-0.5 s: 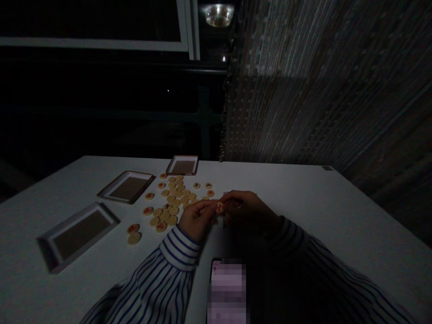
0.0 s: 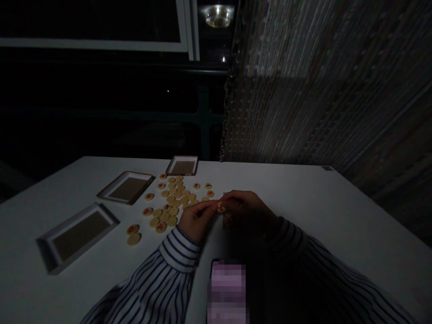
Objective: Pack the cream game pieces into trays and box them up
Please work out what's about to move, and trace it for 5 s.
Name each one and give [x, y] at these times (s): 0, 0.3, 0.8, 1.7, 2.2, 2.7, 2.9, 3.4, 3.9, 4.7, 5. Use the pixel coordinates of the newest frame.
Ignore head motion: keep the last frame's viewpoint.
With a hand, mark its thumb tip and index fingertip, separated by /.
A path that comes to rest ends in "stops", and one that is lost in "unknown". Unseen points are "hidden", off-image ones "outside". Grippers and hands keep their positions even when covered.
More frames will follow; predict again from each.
cream round game piece with red character: [221, 207] [218, 204] [219, 202] [232, 191] [230, 194] [231, 196] stops
right hand: [223, 204]/[220, 204] [221, 210]/[216, 201] [221, 207]/[217, 200] [234, 196]/[231, 189] [231, 196]/[230, 194] [230, 196]/[231, 196] [231, 197]/[231, 197] [231, 197]/[230, 197] [230, 197]/[228, 197] [233, 193]/[231, 192] [242, 188]/[236, 189]

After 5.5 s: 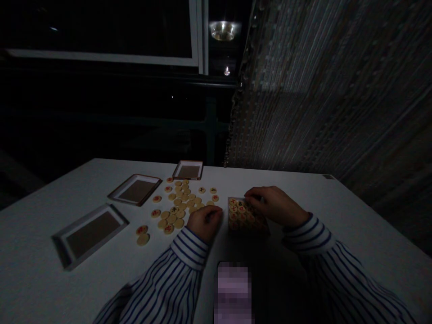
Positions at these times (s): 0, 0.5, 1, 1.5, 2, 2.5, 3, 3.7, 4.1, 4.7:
cream round game piece with red character: [215, 198] [215, 198] [215, 198] [215, 198] hidden hidden hidden [223, 191] [232, 189] [239, 190]
left hand: [220, 213]/[222, 212] [224, 219]/[225, 220] [222, 220]/[224, 220] [212, 206]/[211, 203] [218, 193]/[214, 190] [219, 200]/[217, 195] [218, 198]/[218, 195] [224, 192]/[225, 187] [232, 190]/[234, 182] [240, 196]/[243, 187]
right hand: [249, 199]/[245, 199] [250, 200]/[244, 200] [249, 203]/[243, 204] [249, 201]/[242, 200] [250, 186]/[243, 187] [247, 189]/[242, 189] [245, 192]/[240, 191] [244, 193]/[240, 193] [242, 191]/[239, 191] [242, 190]/[238, 191]

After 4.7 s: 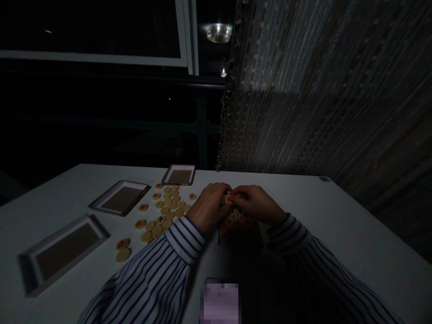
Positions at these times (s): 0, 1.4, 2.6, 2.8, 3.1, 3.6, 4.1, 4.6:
cream round game piece with red character: [228, 198] [228, 195] [233, 198] [234, 200] [236, 203] [236, 206] stops
left hand: [230, 203]/[232, 194] [227, 192]/[227, 194] [220, 198]/[222, 199] [220, 201]/[223, 202] [220, 203]/[223, 206] [220, 204]/[222, 207] [219, 203]/[221, 200] [219, 203]/[220, 198]
right hand: [232, 198]/[228, 198] [230, 200]/[225, 193] [236, 202]/[232, 195] [235, 203]/[233, 196] [236, 205]/[235, 203] [237, 209]/[236, 207] stops

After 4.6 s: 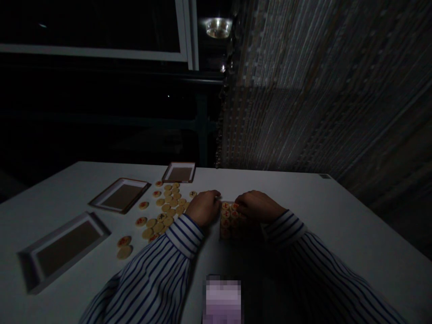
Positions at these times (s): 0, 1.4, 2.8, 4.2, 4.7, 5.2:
left hand: [221, 201]/[221, 195] [221, 200]/[222, 194] [172, 179]/[172, 184] [137, 202]/[137, 191] [122, 207]/[124, 197] [145, 208]/[147, 198]
right hand: [239, 208]/[237, 206] [237, 204]/[235, 203] [245, 182]/[244, 187] [212, 196]/[209, 196] [188, 195]/[189, 197] [187, 197]/[187, 197]

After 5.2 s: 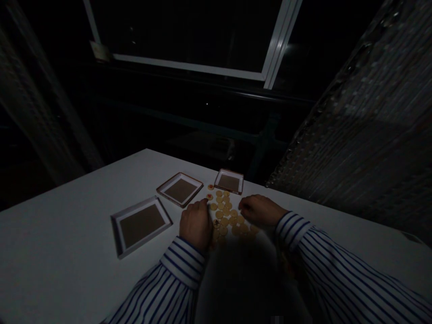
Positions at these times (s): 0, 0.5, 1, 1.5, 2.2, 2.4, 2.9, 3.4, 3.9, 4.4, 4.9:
cream round game piece with red character: hidden hidden hidden [233, 208] [232, 210] [232, 210] [237, 212] [239, 211] [250, 219] [271, 227] [296, 235]
left hand: [207, 211]/[208, 200] [215, 212]/[215, 204] [218, 213]/[218, 206] [231, 217]/[227, 205] [233, 214]/[231, 207] [235, 216]/[234, 208] [237, 211]/[235, 207] [240, 211]/[236, 207] [253, 219]/[247, 213] [276, 227]/[266, 220] [301, 236]/[291, 229]
right hand: [244, 211]/[241, 210] [236, 214]/[234, 212] [236, 213]/[235, 211] [236, 206]/[234, 209] [236, 209]/[233, 210] [237, 208]/[234, 208] [243, 208]/[238, 208] [261, 208]/[254, 210] [293, 218]/[281, 217] [314, 229]/[301, 227] [324, 239]/[310, 235]

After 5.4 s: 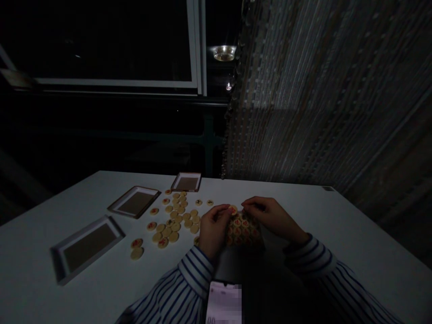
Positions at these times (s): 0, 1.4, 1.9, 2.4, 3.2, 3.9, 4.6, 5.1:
left hand: [233, 209]/[232, 207] [232, 217]/[231, 212] [234, 218]/[231, 210] [232, 217]/[230, 210] [230, 217]/[230, 211] [231, 219]/[232, 213] [232, 219]/[232, 212] [235, 221]/[231, 211]
right hand: [246, 207]/[241, 207] [239, 211]/[236, 211] [237, 210]/[234, 209] [237, 213]/[233, 211] [238, 211]/[235, 211] [237, 213]/[233, 213] stops

